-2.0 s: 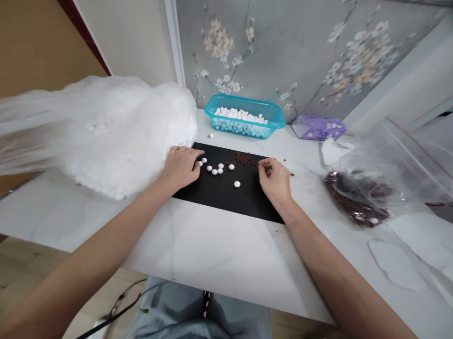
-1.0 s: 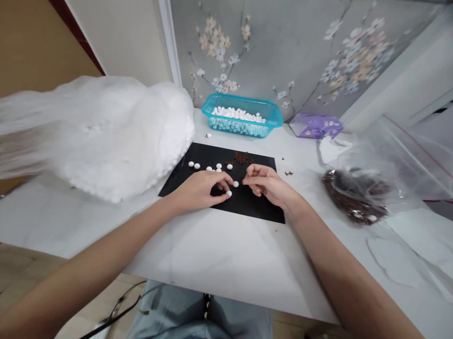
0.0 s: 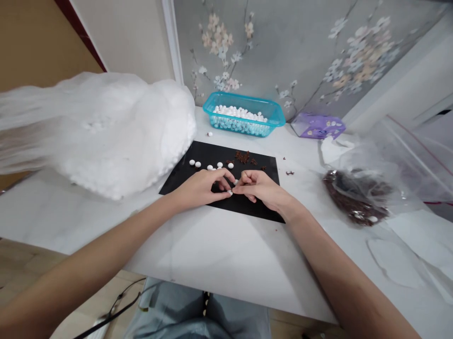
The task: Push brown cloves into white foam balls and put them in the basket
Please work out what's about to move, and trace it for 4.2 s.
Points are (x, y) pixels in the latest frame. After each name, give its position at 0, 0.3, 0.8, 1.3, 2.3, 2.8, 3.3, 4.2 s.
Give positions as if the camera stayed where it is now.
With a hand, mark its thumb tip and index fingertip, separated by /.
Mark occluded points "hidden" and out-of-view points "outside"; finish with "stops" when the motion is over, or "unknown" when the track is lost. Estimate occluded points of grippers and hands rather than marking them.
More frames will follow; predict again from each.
white foam ball: (230, 192) (230, 193) (229, 194) (229, 195) (225, 185) stops
left hand: (231, 195)/(235, 185) (230, 195)/(234, 185) (232, 196)/(233, 185) (232, 197)/(230, 187) (226, 188)/(227, 184) (227, 187)/(226, 186) (224, 186)/(224, 182) (220, 185)/(221, 182)
right hand: (232, 189)/(252, 183) (230, 190)/(250, 185) (228, 192)/(250, 183) (228, 194)/(249, 184) (266, 168)/(262, 169) stops

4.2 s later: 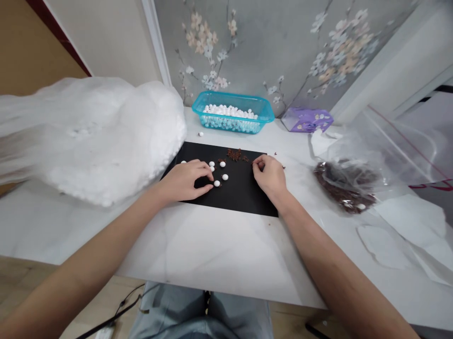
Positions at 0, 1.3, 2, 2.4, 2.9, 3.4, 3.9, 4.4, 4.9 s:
white foam ball: (222, 164) (222, 164) (222, 164) (222, 164) (222, 164) (223, 165) (218, 167) (221, 173) (224, 182)
left hand: (211, 185)/(213, 182) (218, 182)/(222, 177) (218, 179)/(223, 179) (220, 182)/(221, 184) (216, 184)/(218, 179) (223, 178)/(229, 161) (215, 171)/(219, 167) (223, 176)/(223, 174) (224, 184)/(223, 183)
right hand: (257, 165)/(253, 166) (223, 182)/(222, 179) (222, 183)/(215, 173) (222, 185)/(217, 178) (244, 170)/(239, 161) (258, 169)/(256, 162) (255, 167)/(251, 166) (250, 163)/(246, 161) (231, 171)/(229, 172)

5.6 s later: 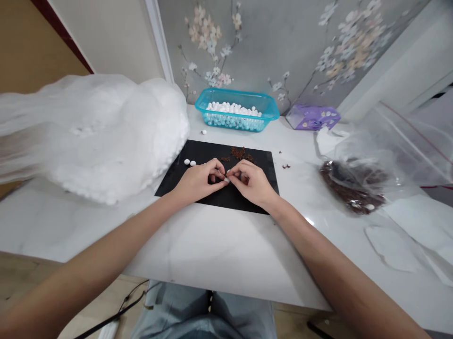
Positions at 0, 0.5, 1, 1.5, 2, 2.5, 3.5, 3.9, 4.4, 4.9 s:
white foam ball: (226, 180) (226, 180) (227, 180) (227, 181) (228, 181) (226, 184) (220, 170) stops
white foam ball: (215, 161) (215, 161) (215, 161) (215, 161) (215, 161) (215, 161) (215, 165) (211, 163) (212, 163) (204, 155)
white foam ball: (193, 163) (193, 163) (193, 163) (193, 163) (193, 163) (193, 163) (200, 166) (203, 167) (201, 166) (194, 169)
left hand: (227, 184)/(222, 175) (227, 184)/(222, 177) (227, 184)/(222, 177) (228, 184)/(221, 177) (228, 183)/(223, 177) (223, 187)/(225, 183) (221, 177)/(220, 160) (218, 177)/(214, 158) (213, 169)/(215, 165) (204, 152)/(206, 152)
right hand: (231, 177)/(228, 178) (232, 180)/(229, 181) (235, 184)/(231, 183) (236, 185)/(232, 186) (238, 178)/(232, 174) (232, 177)/(226, 172) stops

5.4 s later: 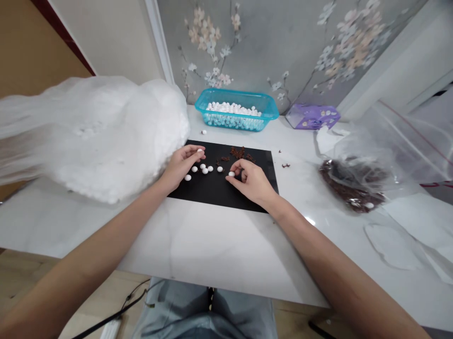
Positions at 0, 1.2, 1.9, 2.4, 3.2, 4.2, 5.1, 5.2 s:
white foam ball: (200, 152) (211, 159) (222, 170) (223, 171) (224, 170) (228, 175) (238, 162) (238, 162)
left hand: (203, 151)/(205, 149) (214, 162)/(212, 158) (223, 174)/(223, 169) (225, 176)/(225, 170) (225, 175)/(227, 170) (230, 180)/(230, 175) (206, 171)/(207, 159) (204, 166)/(205, 157)
right hand: (230, 178)/(232, 173) (246, 164)/(246, 166) (230, 168)/(229, 171) (228, 167)/(229, 174) (229, 169)/(229, 171) (230, 177)/(235, 178) (239, 165)/(241, 165) (239, 164)/(241, 165)

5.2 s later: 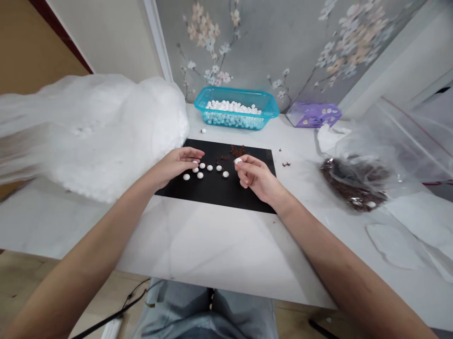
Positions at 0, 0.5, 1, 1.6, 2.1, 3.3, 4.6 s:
white foam ball: (238, 161) (236, 162) (235, 162) (224, 171) (226, 181) (226, 181) (232, 174)
left hand: (203, 166)/(205, 156) (204, 159)/(198, 153) (205, 156)/(198, 156) (219, 174)/(216, 162) (219, 178)/(221, 169) (219, 180)/(220, 175) (234, 181)/(229, 170)
right hand: (238, 164)/(240, 164) (237, 164)/(239, 164) (234, 165)/(235, 165) (224, 178)/(222, 172) (228, 172)/(227, 163) (233, 168)/(232, 163) (234, 165)/(233, 161)

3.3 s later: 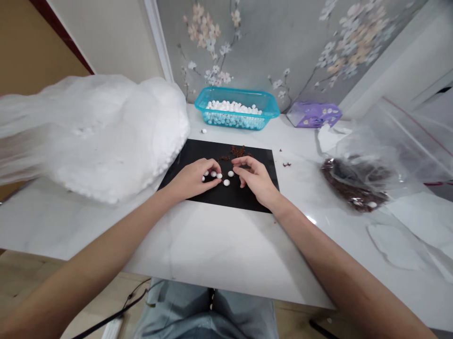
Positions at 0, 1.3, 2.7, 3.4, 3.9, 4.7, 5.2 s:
white foam ball: (226, 183) (233, 174) hidden hidden hidden hidden hidden
three white foam balls: hidden hidden (196, 167) (197, 176) (216, 165) (224, 158) (222, 158)
left hand: (220, 180)/(220, 175) (235, 181)/(229, 170) (237, 94)/(235, 87) (198, 180)/(194, 179) (215, 165)/(209, 167) (229, 160)/(222, 163) (226, 161)/(223, 162)
right hand: (233, 168)/(233, 163) (234, 165)/(234, 161) (240, 162)/(235, 160) stops

